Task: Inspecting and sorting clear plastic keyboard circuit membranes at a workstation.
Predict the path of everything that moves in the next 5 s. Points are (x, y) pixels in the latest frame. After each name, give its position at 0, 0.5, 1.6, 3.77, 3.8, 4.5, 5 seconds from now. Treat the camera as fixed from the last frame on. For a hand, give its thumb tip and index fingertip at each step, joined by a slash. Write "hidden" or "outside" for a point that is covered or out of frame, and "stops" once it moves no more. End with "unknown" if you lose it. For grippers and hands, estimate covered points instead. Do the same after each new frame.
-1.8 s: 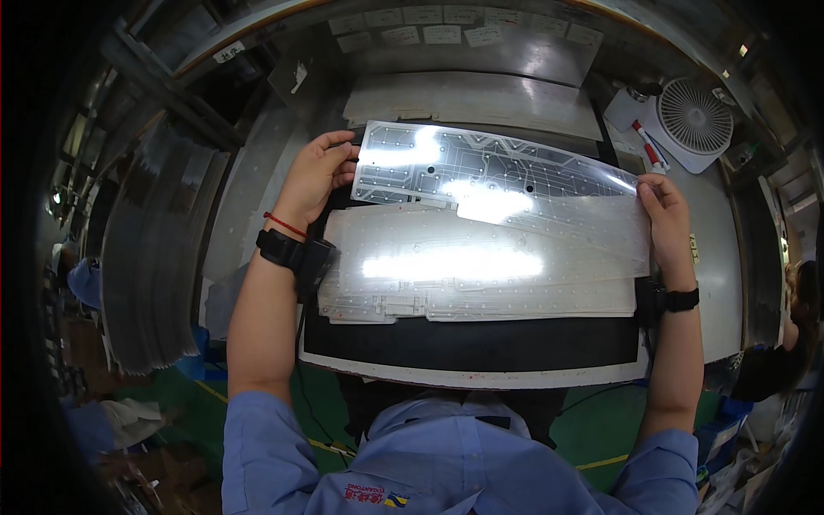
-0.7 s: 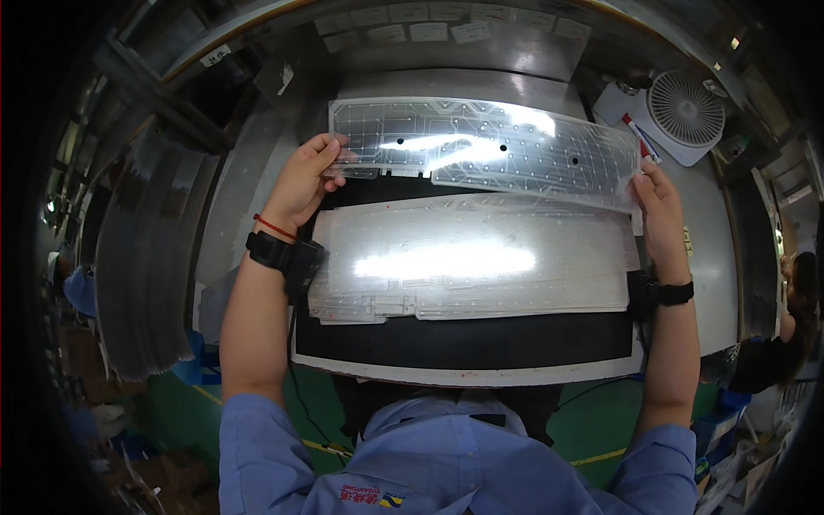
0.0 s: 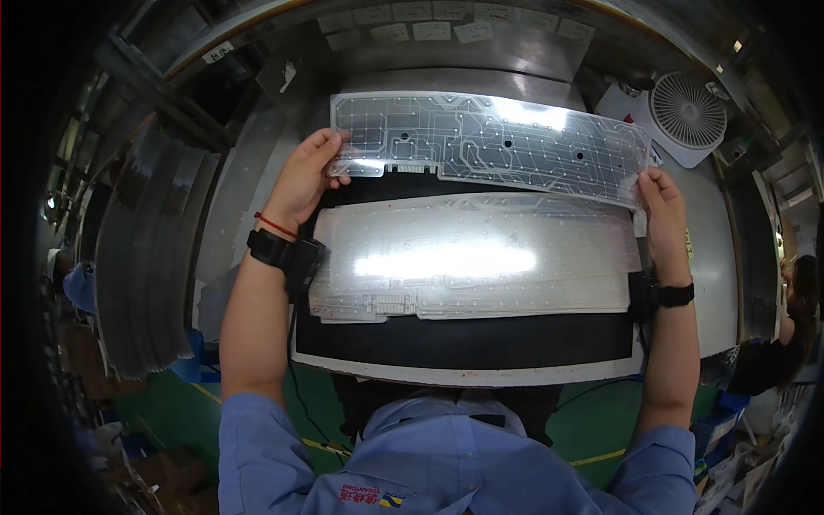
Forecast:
clear keyboard circuit membrane: (492, 142) (493, 179) (495, 169) (465, 98) stops
clear keyboard circuit membrane: (479, 241) (479, 241) (479, 241) (528, 238) stops
left hand: (337, 137)/(349, 139) (346, 147)/(351, 141) (338, 136)/(352, 131) (578, 186)/(569, 183) (576, 186)/(566, 184) (579, 188)/(568, 190) (566, 175)/(554, 179)
right hand: (643, 176)/(636, 176) (650, 184)/(648, 177) (652, 181)/(649, 172) (622, 192)/(617, 188) stops

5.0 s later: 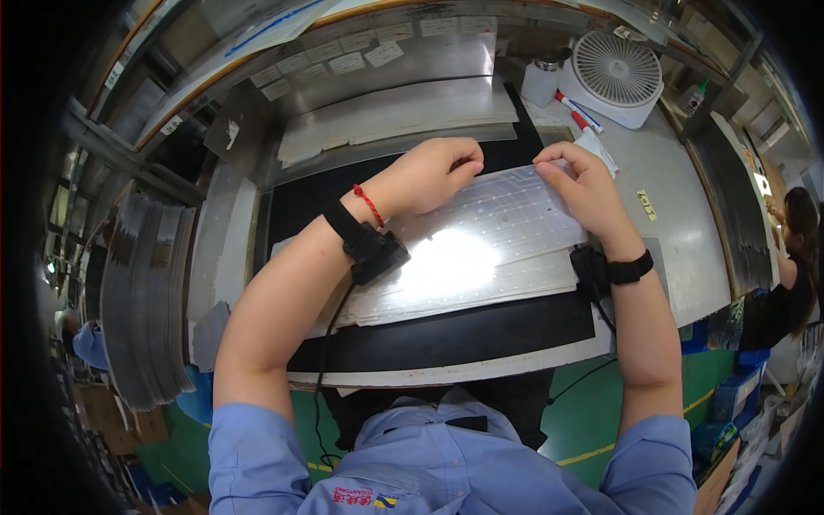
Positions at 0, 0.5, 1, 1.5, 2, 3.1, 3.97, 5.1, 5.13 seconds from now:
clear keyboard circuit membrane: (451, 234) (451, 234) (451, 235) (449, 235) (451, 235) (426, 237) stops
left hand: (478, 167)/(471, 174) (486, 176)/(485, 177) (472, 176)/(472, 174) (466, 174)/(464, 172) (468, 177)/(467, 173) (311, 201)/(321, 201) (324, 233)/(327, 234) (330, 229)/(330, 234) (331, 229)/(330, 234)
right hand: (542, 168)/(540, 167) (542, 170)/(540, 168) (540, 171)/(537, 166) (541, 171)/(538, 169) (539, 171)/(537, 166) (555, 160)/(551, 155) stops

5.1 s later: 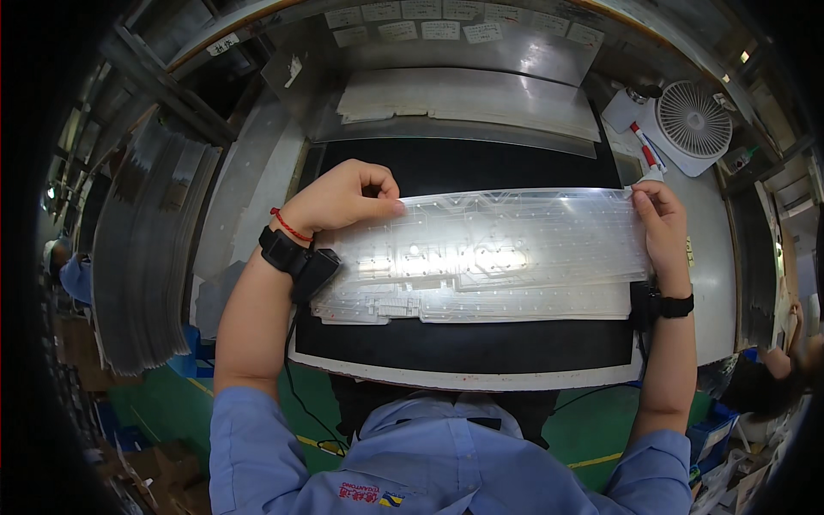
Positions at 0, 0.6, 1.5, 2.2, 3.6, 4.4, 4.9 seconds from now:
clear keyboard circuit membrane: (493, 239) (492, 234) (491, 235) (491, 235) (489, 227) (491, 215) (492, 214)
left hand: (397, 205)/(391, 210) (391, 191)/(389, 201) (389, 197)/(383, 204) (395, 192)/(395, 204) (377, 162)/(380, 174) (379, 172)/(381, 165) (379, 169)/(373, 167)

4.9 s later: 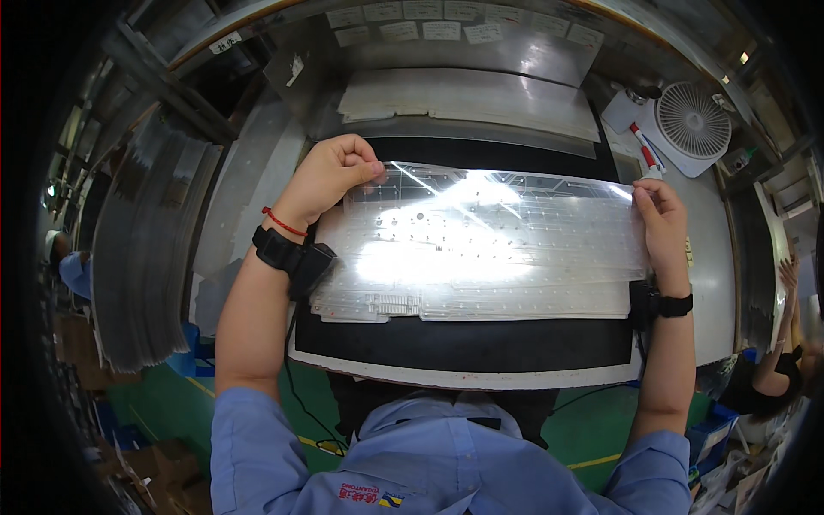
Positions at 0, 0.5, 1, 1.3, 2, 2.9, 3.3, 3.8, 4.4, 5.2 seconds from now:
clear keyboard circuit membrane: (492, 214) (490, 213) (490, 214) (490, 213) (489, 211) (504, 173) (476, 139) (473, 100) stops
clear keyboard circuit membrane: hidden hidden hidden hidden hidden hidden (490, 240) (494, 234) (498, 201) (499, 198)
left hand: (380, 168)/(374, 166) (380, 165)/(374, 166) (379, 161)/(377, 159) (377, 160)/(376, 158) (376, 158)/(374, 157) (360, 141)/(372, 142) (345, 134)/(357, 135) (336, 130)/(340, 122) (342, 132)/(350, 127) (338, 132)/(335, 126)
right hand: (637, 191)/(634, 185) (637, 190)/(633, 184) (638, 190)/(634, 184) (638, 190)/(634, 184) (638, 190)/(634, 183) (649, 183)/(646, 168) (617, 208)/(617, 177) (628, 197)/(624, 193) (635, 190)/(630, 185) (637, 189)/(631, 183)

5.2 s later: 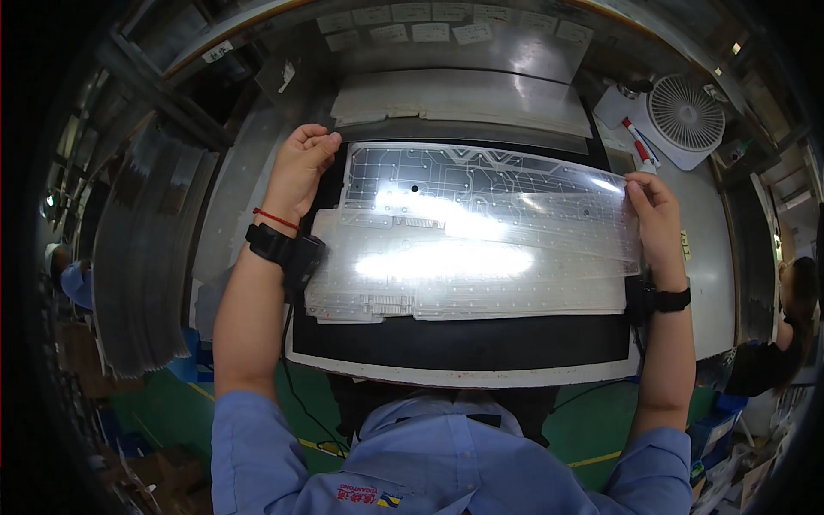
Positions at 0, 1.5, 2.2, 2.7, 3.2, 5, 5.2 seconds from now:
clear keyboard circuit membrane: (492, 197) (480, 135) (487, 170) (490, 144) (471, 141) (468, 97) (468, 97)
clear keyboard circuit membrane: hidden (484, 239) (484, 239) (484, 239) (484, 239) (463, 162) (463, 158)
left hand: (331, 136)/(328, 130) (331, 136)/(342, 136) (342, 145)/(349, 136) (343, 138)/(355, 139) (339, 137)/(350, 138) (331, 139)/(347, 136) (328, 136)/(343, 132)
right hand: (630, 183)/(625, 178) (631, 186)/(634, 162) (645, 189)/(638, 182) (639, 179)/(633, 177) (612, 198)/(606, 186) (604, 214)/(602, 199) (598, 237)/(593, 218)

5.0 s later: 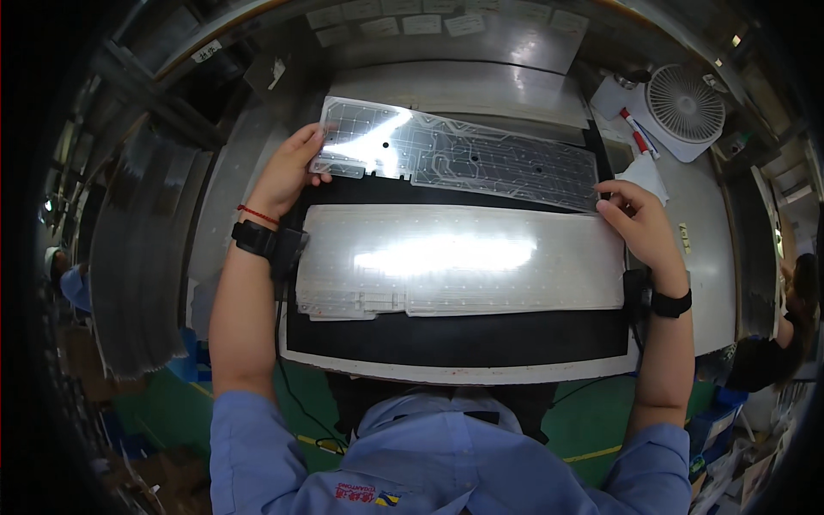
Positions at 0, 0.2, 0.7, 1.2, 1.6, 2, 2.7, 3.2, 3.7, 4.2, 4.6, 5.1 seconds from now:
clear keyboard circuit membrane: (457, 154) (457, 151) (457, 91) (457, 91) (457, 91) (457, 91) (457, 91) hidden hidden hidden hidden hidden
clear keyboard circuit membrane: (463, 256) (463, 256) (463, 256) (463, 256) (463, 252) (473, 218) (482, 167) (456, 133) (456, 91) stops
clear keyboard circuit membrane: hidden hidden hidden hidden hidden hidden hidden (473, 222) (481, 200) (482, 170) (480, 202) (480, 212)
bunch of clear keyboard membranes: (463, 259) (463, 259) (463, 259) (463, 259) (463, 255) (473, 221) stops
left hand: (322, 134)/(339, 131) (320, 132)/(335, 127) (360, 155)/(379, 160) (347, 143)/(377, 144) (296, 124)/(306, 124) (342, 155)/(353, 144) (340, 145)/(354, 149) (322, 134)/(334, 134) (319, 124)/(340, 124) (336, 144)/(350, 145) (367, 155)/(373, 134) (379, 171)/(377, 171)
right hand: (603, 207)/(600, 192) (596, 231)/(591, 211) (594, 229)/(589, 221) (595, 233)/(591, 223) (597, 225)/(595, 216) (608, 205)/(602, 195) (622, 181)/(614, 179) (602, 220)/(597, 186) (617, 191)/(612, 179) (619, 186)/(616, 174) (614, 191)/(611, 181) (613, 192)/(609, 181)

